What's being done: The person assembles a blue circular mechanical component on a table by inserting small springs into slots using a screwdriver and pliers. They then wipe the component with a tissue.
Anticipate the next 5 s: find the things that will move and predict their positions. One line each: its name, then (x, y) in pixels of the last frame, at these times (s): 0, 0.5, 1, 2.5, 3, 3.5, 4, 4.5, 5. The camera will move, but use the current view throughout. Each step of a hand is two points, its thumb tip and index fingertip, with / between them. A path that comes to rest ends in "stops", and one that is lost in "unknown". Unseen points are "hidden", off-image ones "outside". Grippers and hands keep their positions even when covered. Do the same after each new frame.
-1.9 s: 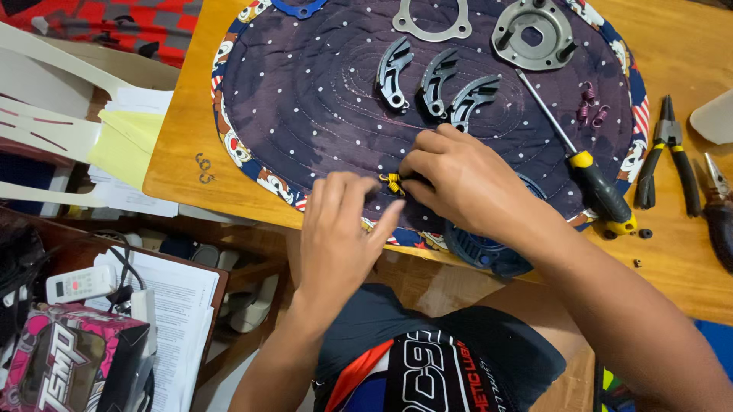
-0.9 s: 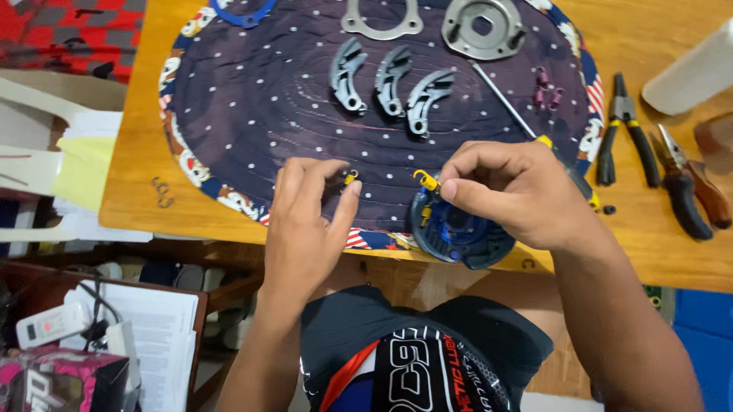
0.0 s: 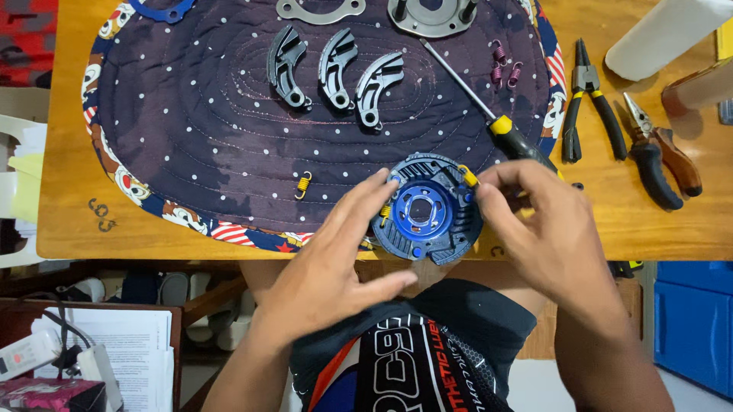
blue circular clutch assembly: (426, 209) (434, 214) (434, 218) (444, 211) (447, 208) (437, 223) stops
small yellow spring: (468, 177) (442, 172) (426, 183) (410, 204) (414, 209) (426, 238) stops
small yellow spring: (302, 184) (302, 184) (302, 184) (302, 184) (302, 184) (302, 184) (302, 184) (302, 184) (320, 193)
left hand: (405, 278)/(393, 181) (441, 284)/(392, 199) (419, 281)/(406, 177) (435, 273)/(378, 192) (440, 295)/(378, 207) (385, 224)/(365, 145) (448, 144)/(445, 74) (311, 152)/(305, 129) (319, 199)/(312, 189)
right hand: (484, 188)/(487, 183) (460, 179)/(462, 162) (440, 192)/(439, 172) (452, 280)/(489, 158) (459, 266)/(517, 157) (592, 178)/(531, 127) (582, 183)/(531, 125) (579, 182)/(528, 130) (629, 158)/(520, 123)

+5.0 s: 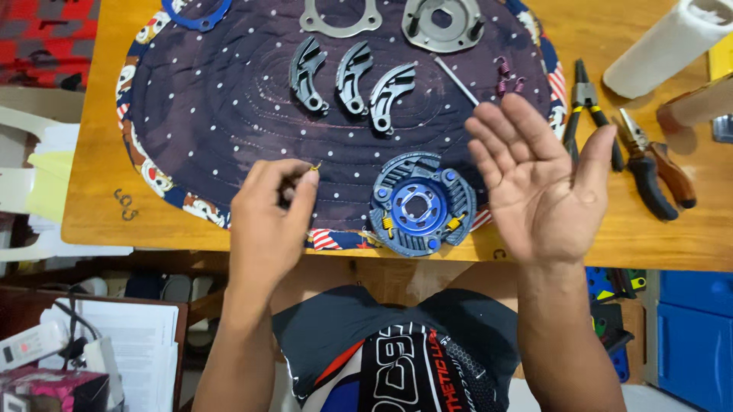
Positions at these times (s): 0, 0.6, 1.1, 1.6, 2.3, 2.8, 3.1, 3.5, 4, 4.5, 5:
blue circular clutch assembly: (421, 205) (421, 205) (421, 205) (419, 204) (419, 212) (410, 186) (400, 178) (400, 184) (404, 186) stops
small yellow spring: (387, 223) (387, 223) (387, 223) (388, 222) (411, 246) (417, 226) (418, 216) (418, 220) (422, 222) stops
small yellow spring: (314, 169) (413, 200) (412, 178) (424, 163) (395, 181) (373, 175) (363, 175) (361, 180) (363, 183) stops
black and yellow circlip pliers: (585, 106) (585, 106) (585, 106) (585, 106) (585, 106) (585, 106) (585, 106) (608, 46) (716, 94) (720, 197) (524, 266)
left hand: (313, 178)/(307, 169) (400, 194)/(413, 192) (357, 163)/(361, 151) (394, 190)/(393, 155) (397, 220)/(379, 175) (389, 241)/(362, 166) (372, 240)/(339, 143) (379, 246)/(360, 139) (382, 246)/(361, 140) stops
right hand: (619, 134)/(511, 102) (441, 198)/(435, 176) (430, 177)/(434, 163) (437, 172)/(447, 164) (475, 155)/(483, 145) (450, 192)/(465, 137) (561, 91)/(603, 72) (546, 103)/(598, 86) (723, 163)/(636, 127) (680, 229)/(658, 156) (534, 261)/(465, 261)

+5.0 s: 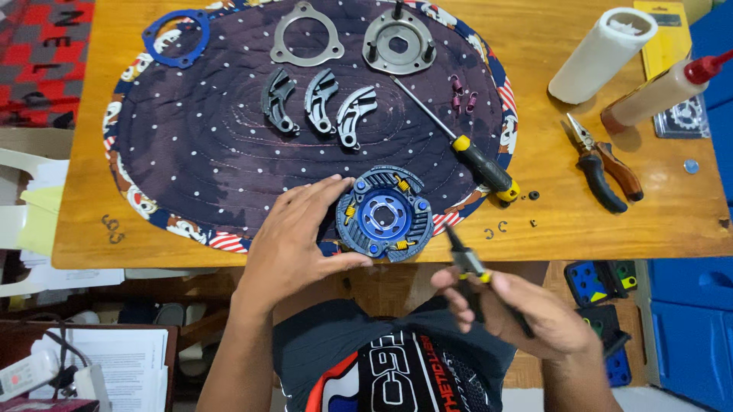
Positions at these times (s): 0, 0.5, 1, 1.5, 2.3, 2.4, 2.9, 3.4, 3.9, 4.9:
blue circular clutch assembly: (385, 214) (389, 220) (396, 227) (410, 236) (407, 243) stops
small yellow spring: (402, 245) (405, 249) (421, 255) hidden hidden hidden hidden hidden hidden hidden
small yellow spring: (349, 212) (354, 216) (361, 235) (378, 246) stops
black and yellow circlip pliers: (475, 275) (453, 293) (438, 241) (426, 247) (419, 257) (417, 256) (417, 256) (422, 253) (421, 252) (424, 247)
left hand: (369, 267)/(346, 178) (363, 255)/(351, 185) (384, 283)/(353, 199) (370, 252)/(367, 225) (368, 252)/(367, 232) (367, 250)/(366, 232) (368, 250)/(363, 240) (373, 254)/(364, 194) (371, 251)/(370, 205) (389, 258)/(393, 182)
right hand: (500, 277)/(443, 282) (455, 297)/(420, 282) (450, 233)/(481, 286) (428, 247)/(473, 302) (423, 247)/(477, 311) (423, 242)/(476, 307) (428, 237)/(467, 300) (445, 225)/(478, 293) (453, 225)/(487, 290) (451, 223)/(483, 293)

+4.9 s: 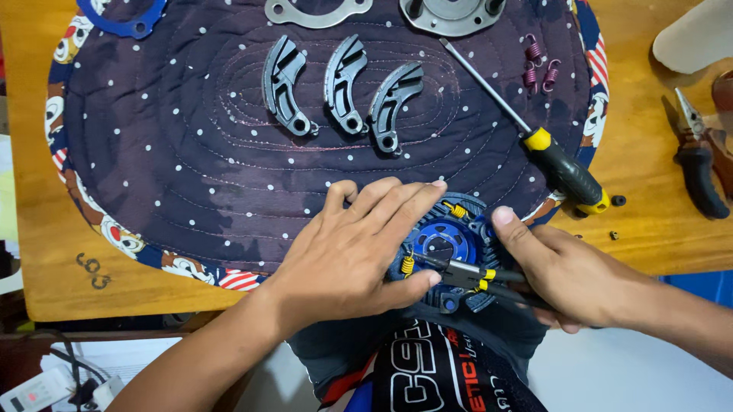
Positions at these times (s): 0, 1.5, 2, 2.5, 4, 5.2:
blue circular clutch assembly: (444, 248) (456, 256) (441, 241) (422, 228) (402, 297) (418, 300)
small yellow spring: hidden hidden (468, 281) (448, 269) (418, 339) hidden
small yellow spring: (407, 264) hidden (396, 254) (378, 234) hidden (388, 304)
black and yellow circlip pliers: (484, 279) (491, 281) (560, 229) (507, 205) (567, 349) (447, 338)
left hand: (432, 284)/(434, 184) (420, 273)/(397, 225) (375, 273)/(352, 247) (381, 258)/(364, 226) (360, 292)/(369, 267) (382, 307)/(390, 276)
right hand: (499, 217)/(540, 304) (482, 234)/(521, 327) (517, 258)/(519, 260) (475, 242)/(473, 238) (604, 336)/(540, 369) (471, 329)/(465, 371)

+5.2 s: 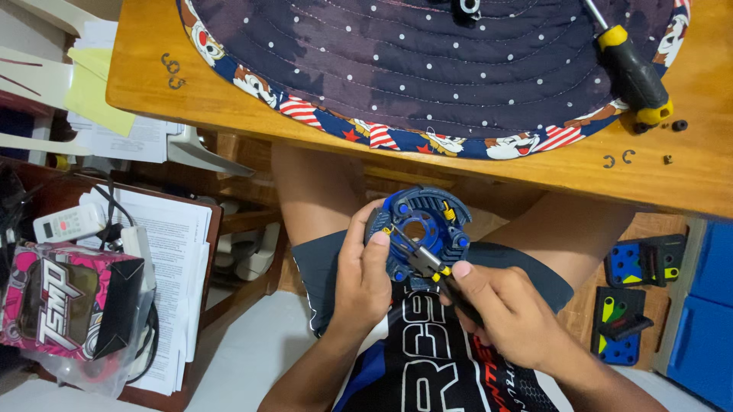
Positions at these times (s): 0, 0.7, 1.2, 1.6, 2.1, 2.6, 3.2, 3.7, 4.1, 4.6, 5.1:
blue circular clutch assembly: (417, 232) (419, 233) (432, 233) (444, 237) (449, 233) (452, 234) (454, 233) (445, 227) (445, 224) (359, 195) (313, 101)
small yellow spring: hidden hidden hidden hidden hidden hidden hidden hidden hidden (367, 243) (329, 142)
small yellow spring: (386, 231) (390, 230) (403, 237) (414, 244) (416, 244) (423, 245) (425, 245) (417, 235) (418, 224) (322, 169) (286, 62)
black and yellow circlip pliers: (439, 272) (442, 269) (452, 271) (462, 271) (466, 267) (466, 267) (466, 271) (460, 265) (460, 262) (596, 14) (422, 64)
black and yellow screwdriver: (613, 37) (613, 37) (613, 37) (613, 37) (613, 37) (613, 37) (613, 37) (613, 37) (613, 37) (613, 37) (536, 1)
left hand: (381, 233)/(392, 206) (389, 235)/(394, 204) (402, 239)/(410, 199) (426, 250)/(426, 206) (425, 246)/(429, 213) (431, 246)/(435, 213) (434, 245)/(438, 211) (427, 234)/(427, 205) (420, 228)/(431, 200) (313, 175)/(335, 139) (259, 50)/(299, 39)
right hand: (465, 265)/(450, 304) (469, 262)/(454, 307) (490, 252)/(463, 305) (505, 243)/(474, 311) (505, 256)/(479, 306) (511, 251)/(468, 301) (503, 258)/(474, 308) (495, 248)/(477, 313) (493, 259)/(462, 313) (535, 105)/(585, 38) (529, 28)/outside

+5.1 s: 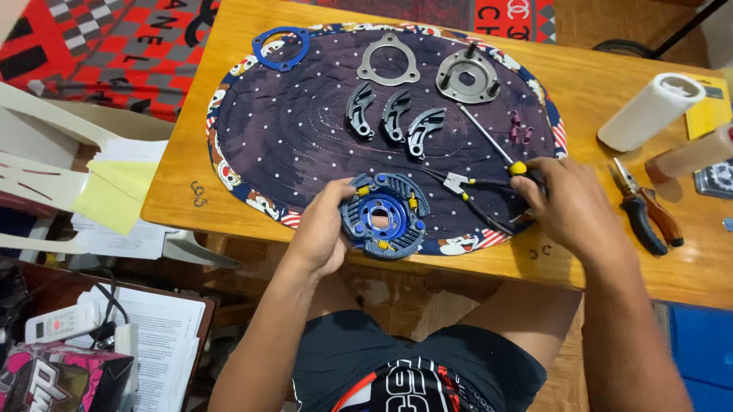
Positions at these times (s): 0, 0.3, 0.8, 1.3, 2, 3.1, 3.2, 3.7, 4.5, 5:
blue circular clutch assembly: (383, 215) (380, 220) (388, 219) (388, 223) (385, 223) (411, 226) (411, 226) (411, 226) (428, 286) (422, 244)
small yellow spring: (384, 244) (376, 250) (371, 242) (372, 245) (372, 244) (422, 251) (422, 251) (422, 251) (429, 323) (436, 277)
small yellow spring: (363, 191) (371, 189) (382, 188) (385, 192) (380, 193) (375, 217) (375, 217) (375, 217) (392, 265) (382, 243)
black and yellow circlip pliers: (467, 189) (467, 189) (467, 189) (467, 189) (467, 189) (467, 189) (467, 189) (467, 189) (467, 189) (510, 224)
black and yellow screwdriver: (518, 168) (525, 178) (512, 151) (447, 147) (470, 142) (556, 194) (555, 195) (579, 213) stops
left hand: (348, 183)/(371, 179) (356, 181)/(376, 174) (415, 280)/(361, 164) (408, 270)/(370, 175) (406, 271)/(368, 175) (408, 290)/(355, 203) (405, 286)/(357, 203) (398, 293)/(358, 238) (343, 231)/(415, 233) (378, 259)/(397, 200)
right hand: (516, 184)/(533, 163) (523, 197)/(534, 180) (497, 171)/(505, 137) (432, 160)/(445, 126) (447, 154)/(466, 126) (555, 214)/(566, 187) (552, 214)/(563, 185) (465, 279)/(494, 202) (444, 356)/(433, 242) (503, 248)/(526, 210)

